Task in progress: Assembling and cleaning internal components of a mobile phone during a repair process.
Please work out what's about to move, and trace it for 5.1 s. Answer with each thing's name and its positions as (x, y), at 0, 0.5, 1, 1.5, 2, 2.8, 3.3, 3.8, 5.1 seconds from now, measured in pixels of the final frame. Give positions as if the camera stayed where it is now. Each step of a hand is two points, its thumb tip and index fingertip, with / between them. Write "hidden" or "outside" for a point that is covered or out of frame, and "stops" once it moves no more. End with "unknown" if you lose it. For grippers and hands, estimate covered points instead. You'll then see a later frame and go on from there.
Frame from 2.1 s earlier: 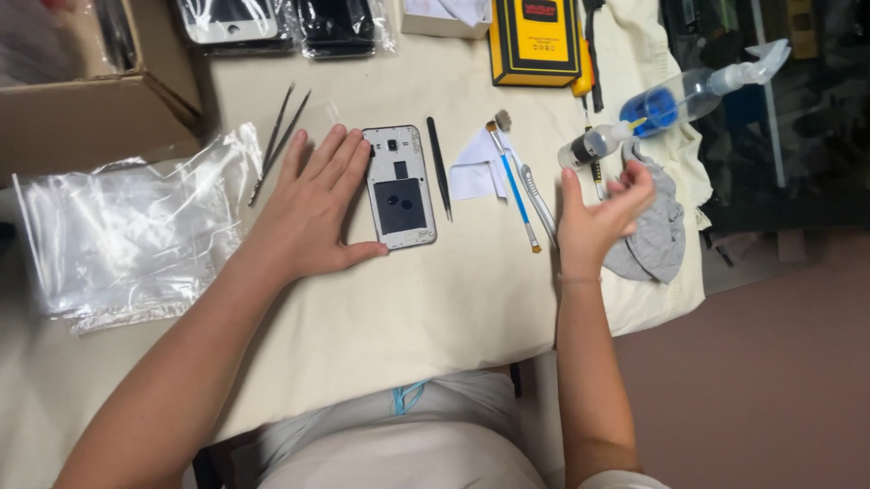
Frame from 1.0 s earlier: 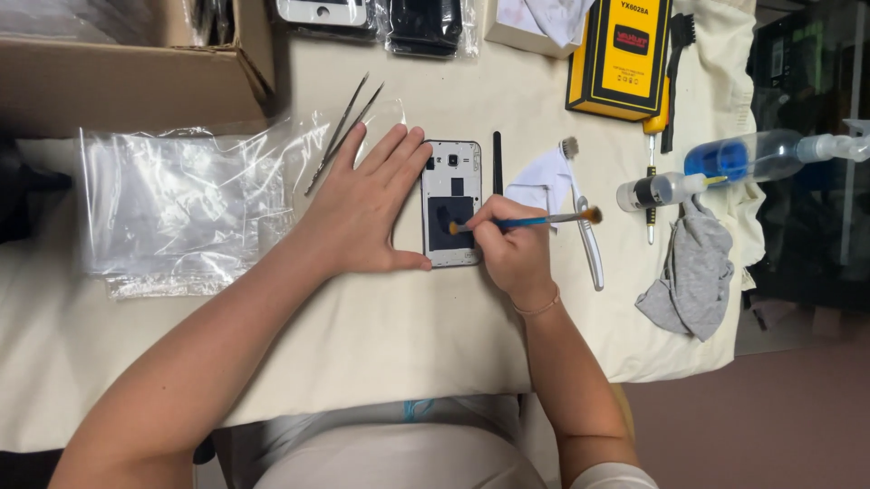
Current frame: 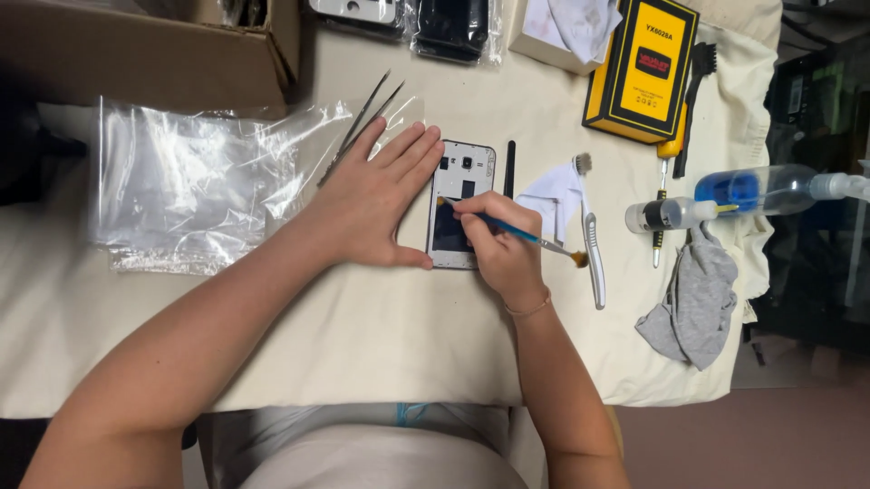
blue double-ended brush: (514, 231) (521, 234) (537, 241) (534, 222) (528, 206) (512, 215) (529, 217) (532, 184) (504, 105)
right hand: (470, 212)/(454, 209) (486, 215)/(471, 208) (501, 220)/(488, 218) (497, 212)/(492, 220) (489, 211)/(487, 240) (464, 201)/(454, 203) (494, 202)/(482, 214) (490, 176)/(478, 192) (461, 125)/(460, 147)

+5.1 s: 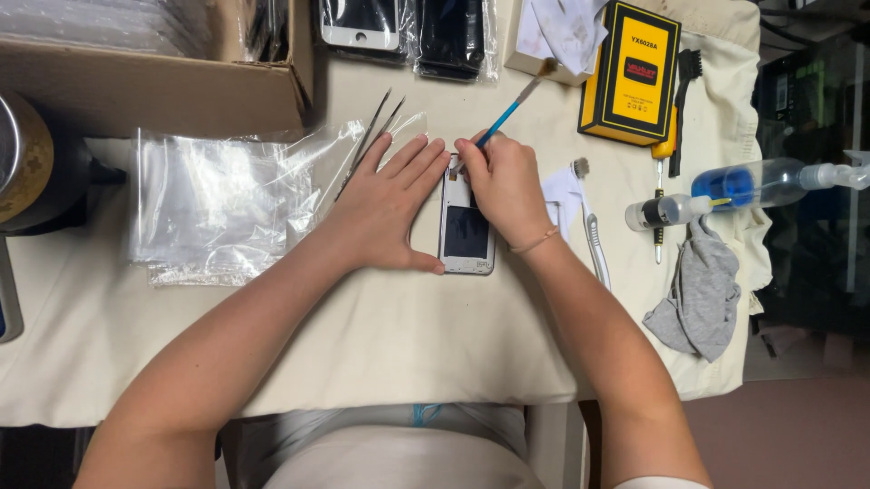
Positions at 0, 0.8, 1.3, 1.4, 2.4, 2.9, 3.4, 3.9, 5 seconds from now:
blue double-ended brush: (503, 118) (501, 143) (547, 148) (528, 171) (540, 162) (561, 167) (571, 160) (543, 163) (547, 169)
right hand: (464, 139)/(464, 158) (457, 151)/(453, 161) (494, 153)/(480, 168) (480, 171)/(467, 185) (502, 167)/(490, 186) (519, 162)/(502, 185) (528, 148)/(509, 162) (495, 145)/(480, 157) (503, 161)/(487, 178)

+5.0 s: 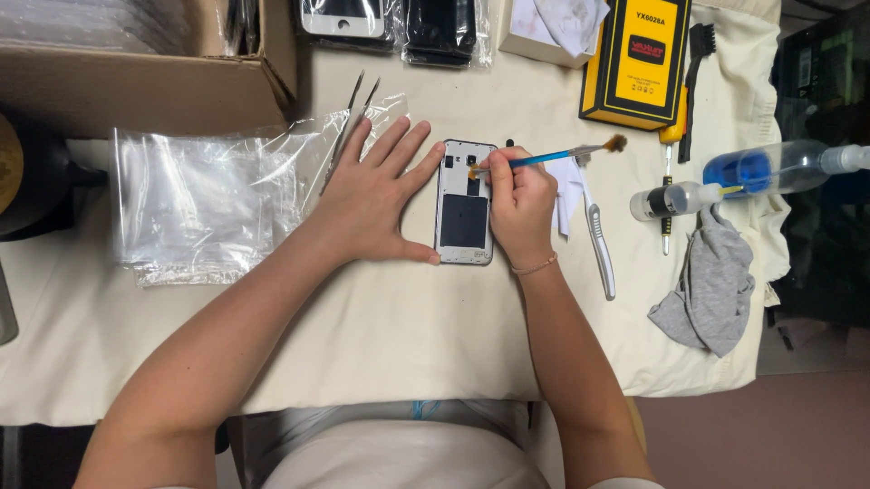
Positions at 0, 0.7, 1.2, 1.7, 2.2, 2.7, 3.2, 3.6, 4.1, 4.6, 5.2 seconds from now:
blue double-ended brush: (545, 158) (557, 155) (573, 165) (570, 253) (522, 268) (501, 223) (526, 261) (565, 205) (525, 204) (542, 216) (558, 230)
left hand: (442, 264)/(443, 148) (443, 265)/(444, 149) (443, 268)/(452, 155) (446, 268)/(453, 158) (444, 270)/(452, 157) (445, 271)/(446, 151) (445, 267)/(446, 151) (444, 267)/(446, 150) (445, 267)/(445, 144) (434, 212)/(413, 138) (388, 207)/(421, 137)
right hand: (498, 150)/(482, 169) (510, 139)/(493, 152) (528, 153)/(508, 166) (521, 236)/(503, 251) (478, 246)/(463, 258) (459, 202)/(447, 210) (480, 244)/(468, 259) (521, 185)/(504, 198) (474, 198)/(464, 212) (496, 204)/(486, 220) (530, 251)/(554, 295)

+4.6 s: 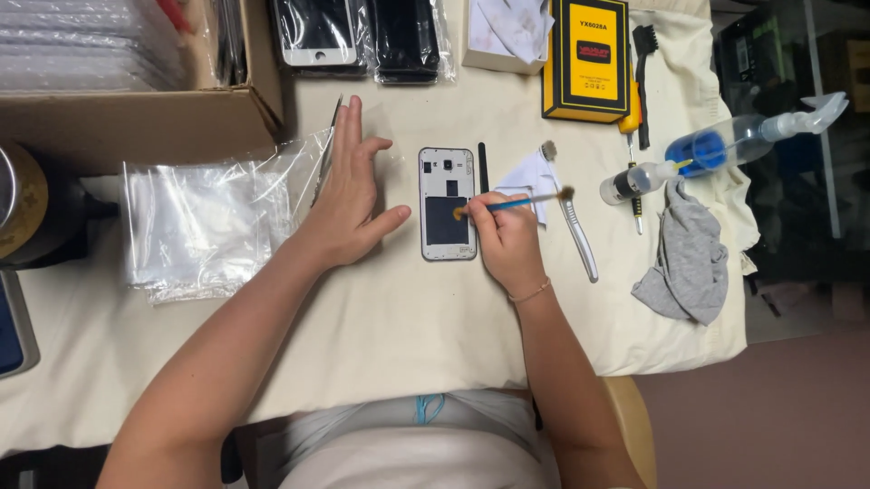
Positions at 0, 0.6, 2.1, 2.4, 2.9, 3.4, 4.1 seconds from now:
smartphone body: (447, 204) (447, 204) (473, 182) (442, 196) stops
blue double-ended brush: (514, 204) (533, 218) (546, 232) stops
left hand: (414, 210)/(390, 146) (374, 212)/(397, 145) (434, 233)/(426, 200) (416, 231)/(408, 204) (414, 231)/(405, 201) (417, 220)/(413, 196) (435, 254)/(421, 183)
right hand: (472, 200)/(466, 216) (512, 242)/(539, 281) (504, 225)/(489, 214) (469, 235)/(470, 221) (466, 232)/(474, 210) (558, 202)/(599, 189) (562, 246)/(583, 230)

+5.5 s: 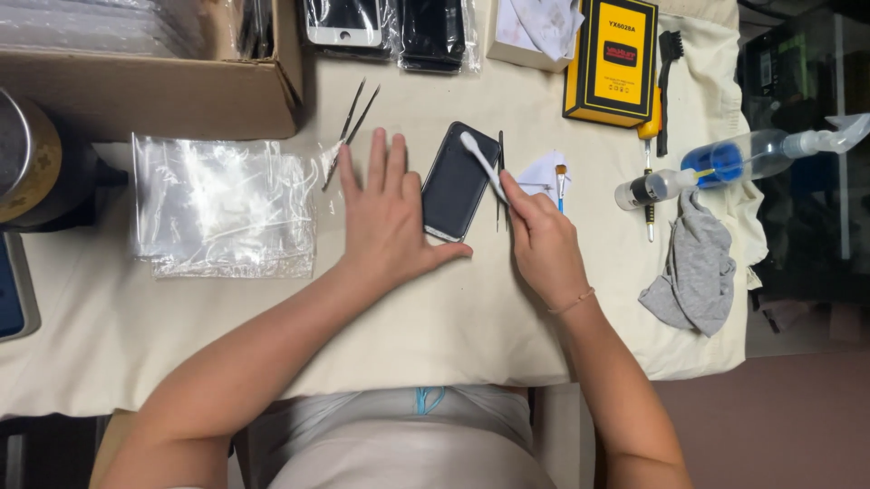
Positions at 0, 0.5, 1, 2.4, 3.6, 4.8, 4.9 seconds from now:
smartphone body: (457, 182) (440, 171) (440, 170) (447, 171) (440, 168) (443, 152) (440, 152)
white and gray toothbrush: (504, 193) (455, 214) (494, 196) (482, 241) (507, 179) (520, 184) (515, 182)
left hand: (472, 252)/(412, 184) (426, 232)/(386, 166) (428, 232)/(385, 167) (426, 229)/(387, 165) (426, 227)/(383, 163) (406, 185)/(413, 168) (396, 173)/(407, 163)
right hand: (518, 209)/(503, 174) (468, 240)/(450, 204) (504, 222)/(492, 189) (492, 273)/(479, 233) (514, 206)/(503, 166) (527, 218)/(527, 178) (523, 213)/(519, 174)

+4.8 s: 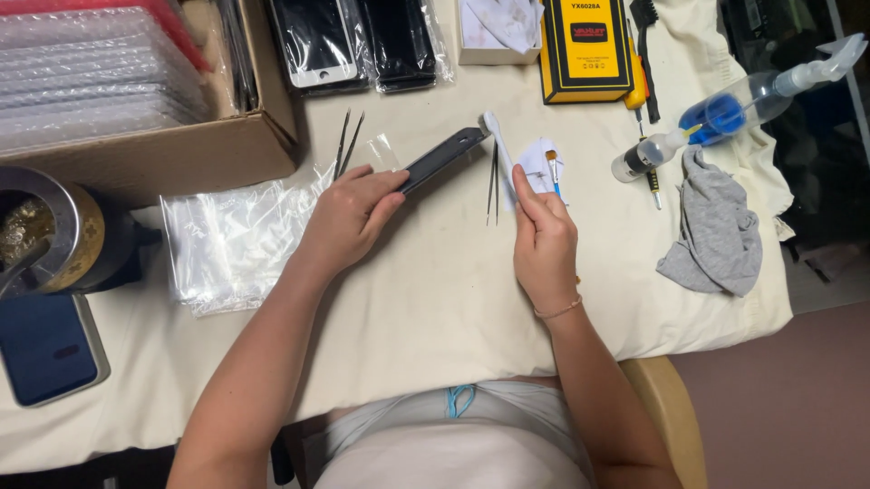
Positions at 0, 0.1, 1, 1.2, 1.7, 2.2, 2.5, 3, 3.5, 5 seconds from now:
smartphone body: (435, 160) (432, 161) (435, 160) (436, 151) (436, 151) (463, 169) (447, 186) (465, 194) (462, 193) (448, 174)
white and gray toothbrush: (515, 177) (510, 175) (514, 171) (449, 215) (518, 166) (537, 202) (532, 216) (537, 221) (521, 237) (544, 201)
left hand: (405, 197)/(411, 180) (394, 188)/(405, 176) (406, 190)/(410, 182) (399, 191)/(401, 193) (397, 183)/(404, 171) (470, 167)/(466, 145) (453, 196)/(451, 181) (464, 207)/(461, 188) (463, 206)/(462, 185) (410, 209)/(412, 195)
right hand: (528, 208)/(520, 170) (524, 204)/(512, 167) (527, 198)/(517, 164) (471, 239)/(446, 209) (531, 192)/(519, 157) (553, 234)/(542, 194) (555, 249)/(539, 208) (559, 252)/(538, 218) (551, 268)/(523, 235) (561, 231)/(551, 194)

